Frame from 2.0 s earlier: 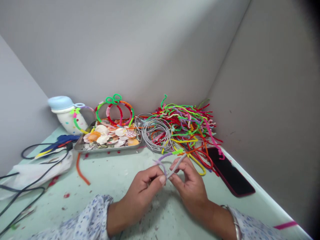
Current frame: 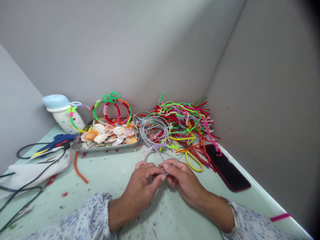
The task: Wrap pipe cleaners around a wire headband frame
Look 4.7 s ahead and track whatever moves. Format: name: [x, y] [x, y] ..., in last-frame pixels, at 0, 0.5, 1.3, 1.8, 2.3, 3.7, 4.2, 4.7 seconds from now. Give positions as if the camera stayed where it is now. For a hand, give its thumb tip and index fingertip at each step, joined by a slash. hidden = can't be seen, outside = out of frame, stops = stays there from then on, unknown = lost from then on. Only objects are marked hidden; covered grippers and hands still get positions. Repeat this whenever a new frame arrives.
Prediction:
lavender pipe cleaner: [159, 154] [159, 155] [160, 155] [161, 157] [160, 155] [174, 188] stops
left hand: [165, 175]/[171, 181] [164, 173]/[165, 178] [161, 172]/[164, 175] [160, 173]/[163, 178] [159, 171]/[163, 169] [159, 173]/[164, 175] [157, 171]/[161, 172] [159, 171]/[163, 176]
right hand: [164, 164]/[161, 167] [166, 162]/[163, 167] [166, 160]/[166, 171] [166, 161]/[165, 170] [167, 161]/[165, 166] [163, 171]/[162, 167] stops

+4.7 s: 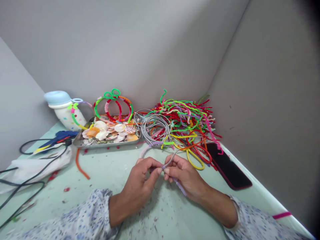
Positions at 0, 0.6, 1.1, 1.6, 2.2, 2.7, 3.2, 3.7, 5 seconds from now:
lavender pipe cleaner: [178, 185] [179, 185] [176, 185] [175, 186] [175, 188] [163, 170] stops
left hand: [160, 168]/[164, 173] [161, 169]/[164, 173] [161, 170]/[161, 172] [160, 169]/[159, 171] [160, 168]/[159, 176] [161, 168]/[159, 179] [161, 168]/[161, 181] [162, 168]/[161, 180] [162, 168]/[157, 180]
right hand: [164, 170]/[166, 164] [164, 171]/[166, 165] [164, 171]/[163, 164] [162, 170]/[164, 172] [161, 171]/[164, 173] [162, 172]/[162, 172] [163, 171]/[163, 173] [164, 171]/[164, 174] [165, 169]/[167, 173]

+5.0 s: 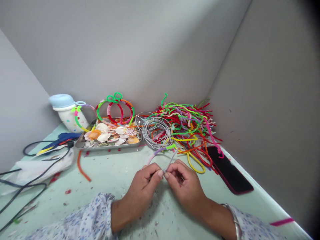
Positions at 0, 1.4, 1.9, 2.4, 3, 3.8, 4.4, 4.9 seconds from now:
partly wrapped wire headband: [163, 157] [162, 153] [162, 153] [161, 154] [160, 155] [158, 152] stops
lavender pipe cleaner: [164, 175] [163, 160] [164, 159] [166, 159] [168, 160] [173, 165] [173, 164] [172, 167]
left hand: [163, 171]/[158, 184] [167, 174]/[170, 178] [166, 174]/[169, 178] [164, 173]/[168, 179] [164, 174]/[168, 179] [164, 170]/[166, 174] [163, 169]/[162, 172] [161, 168]/[158, 175]
right hand: [166, 173]/[168, 177] [168, 166]/[169, 175] [168, 165]/[169, 174] [167, 165]/[168, 174] [168, 166]/[166, 166] [169, 168]/[169, 172] [168, 169]/[168, 173] [168, 171]/[168, 174]

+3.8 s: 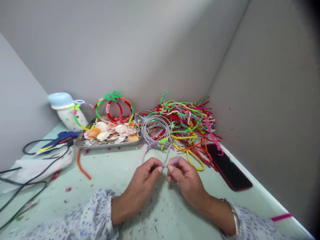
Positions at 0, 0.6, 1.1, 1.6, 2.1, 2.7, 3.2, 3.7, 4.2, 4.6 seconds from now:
lavender pipe cleaner: [173, 162] [172, 162] [171, 164] [171, 169] [172, 167] [169, 167] [171, 167] [172, 167] [171, 165] [169, 163]
left hand: [164, 167]/[166, 171] [162, 166]/[162, 169] [160, 165]/[158, 173] [160, 167]/[159, 172] [160, 168]/[160, 168] [162, 168]/[160, 170] [163, 170]/[160, 171] [163, 171]/[160, 174] [165, 170]/[162, 173] [164, 170]/[160, 169]

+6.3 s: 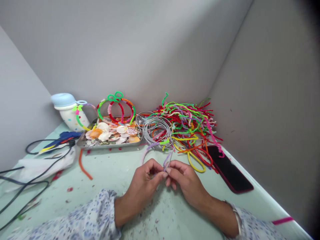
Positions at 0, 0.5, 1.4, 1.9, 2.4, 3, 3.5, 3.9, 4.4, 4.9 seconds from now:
lavender pipe cleaner: [166, 163] [168, 162] [168, 160] [170, 164] [168, 166] [168, 166] [165, 170] stops
left hand: [166, 172]/[164, 175] [168, 172]/[164, 174] [165, 170]/[166, 170] [164, 169]/[166, 170] [162, 166]/[162, 167] [160, 162]/[158, 170] [160, 165]/[158, 171] [162, 169]/[162, 171] stops
right hand: [165, 168]/[166, 175] [166, 168]/[168, 173] [170, 162]/[169, 154] [169, 167]/[168, 167] [170, 168]/[169, 168] [168, 169]/[167, 169] [167, 168]/[163, 171] [166, 167]/[165, 171] [166, 168]/[166, 172] [166, 169]/[167, 172]

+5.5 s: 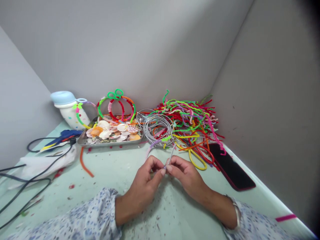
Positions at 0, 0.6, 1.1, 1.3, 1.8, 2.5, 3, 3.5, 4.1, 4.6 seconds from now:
right hand: [167, 166]/[168, 171] [167, 167]/[167, 169] [168, 164]/[168, 164] [175, 162]/[175, 167] [168, 164]/[167, 171] [167, 165]/[169, 174] [168, 165]/[168, 170] [168, 167]/[167, 168] [167, 169]/[166, 168] [170, 163]/[168, 163]

